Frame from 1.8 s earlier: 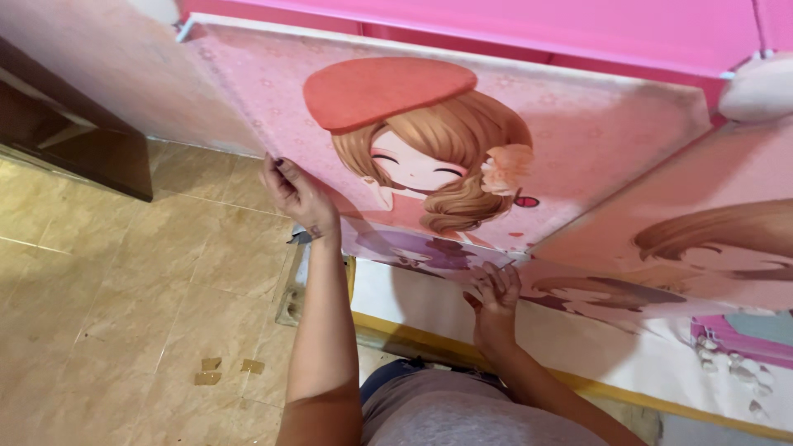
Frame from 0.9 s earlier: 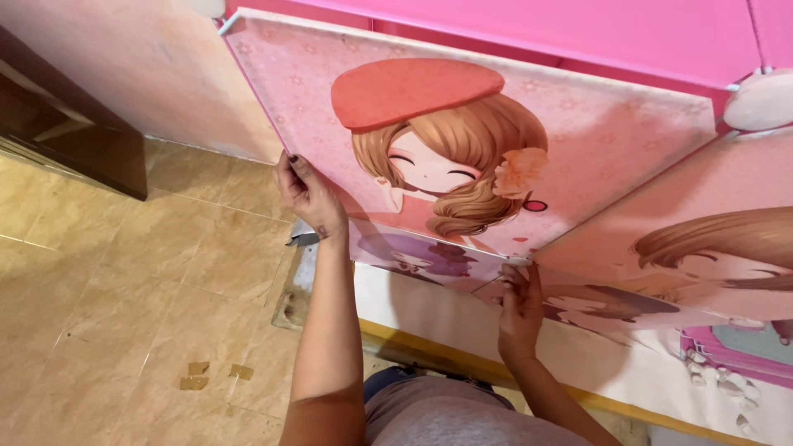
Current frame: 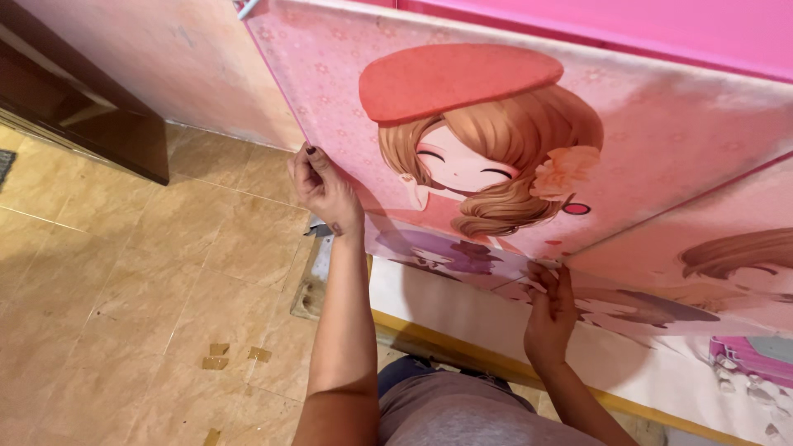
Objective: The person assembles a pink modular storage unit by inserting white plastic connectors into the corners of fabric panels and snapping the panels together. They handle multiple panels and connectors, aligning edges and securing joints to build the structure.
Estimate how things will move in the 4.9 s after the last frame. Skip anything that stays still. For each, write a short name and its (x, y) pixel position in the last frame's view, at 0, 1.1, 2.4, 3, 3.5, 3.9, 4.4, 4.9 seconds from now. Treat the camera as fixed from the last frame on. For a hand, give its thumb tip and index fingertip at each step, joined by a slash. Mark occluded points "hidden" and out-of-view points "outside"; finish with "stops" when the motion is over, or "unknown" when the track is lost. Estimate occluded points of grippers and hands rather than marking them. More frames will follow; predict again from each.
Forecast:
pink panel with girl in red beret: (477, 155) (439, 167) hidden hidden hidden hidden hidden hidden
left hand: (315, 149)/(320, 143) (293, 164)/(300, 158) (662, 354)/(692, 347) (662, 349)/(674, 342) (680, 348)/(683, 346) (695, 341)/(702, 308) (747, 255)/(771, 234) (766, 240)/(783, 232)
right hand: (541, 291)/(561, 259) (523, 305)/(545, 267) (626, 337)/(628, 330) (660, 321)/(653, 317) (697, 306)/(686, 307) (720, 304)/(718, 302) outside outside

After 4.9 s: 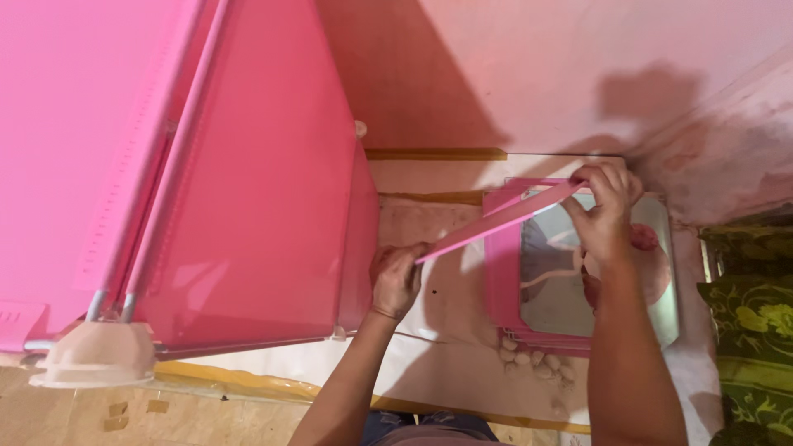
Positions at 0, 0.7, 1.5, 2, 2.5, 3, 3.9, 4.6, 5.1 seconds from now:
plain pink panel: (496, 223) (494, 203) (453, 176) (447, 178) (456, 163) (446, 166) (449, 182) stops
plain pink panel: (502, 263) (502, 263) (502, 263) (502, 263) (476, 262) (503, 275) stops
left hand: (422, 257)/(427, 248) (440, 192)/(448, 191) (393, 164)/(399, 162) (417, 171)/(421, 165) (404, 167)/(415, 162) (405, 162)/(415, 161) (412, 168)/(418, 167) (411, 169)/(414, 174) (411, 173)/(415, 177)
right hand: (559, 198)/(579, 171) (498, 190)/(494, 185) (489, 175)/(491, 173) (477, 177)/(479, 172) (448, 295)/(448, 278) (492, 231)/(535, 210) (509, 199)/(524, 185) (508, 203)/(520, 191) (507, 205)/(517, 193)

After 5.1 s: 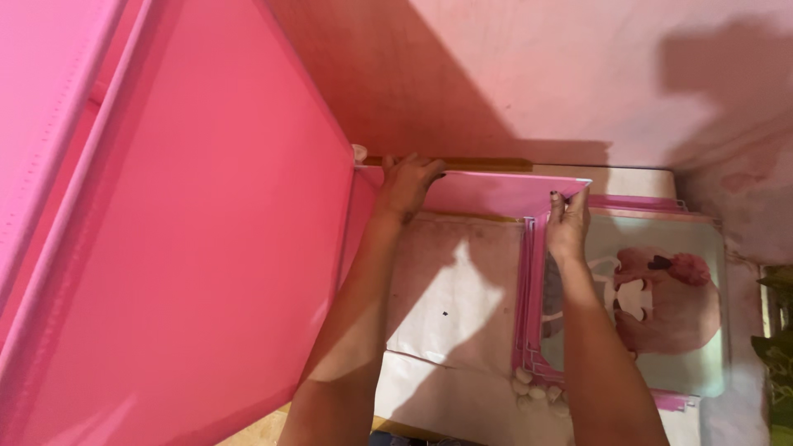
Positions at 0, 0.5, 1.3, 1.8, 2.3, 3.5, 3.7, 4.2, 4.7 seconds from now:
right hand: (555, 194)/(566, 180) (554, 191)/(566, 177) (550, 192)/(564, 181) (549, 193)/(568, 176) (552, 200)/(574, 177) (546, 192)/(569, 173) (543, 192)/(567, 172) (542, 188)/(572, 169) (541, 276)/(544, 271)

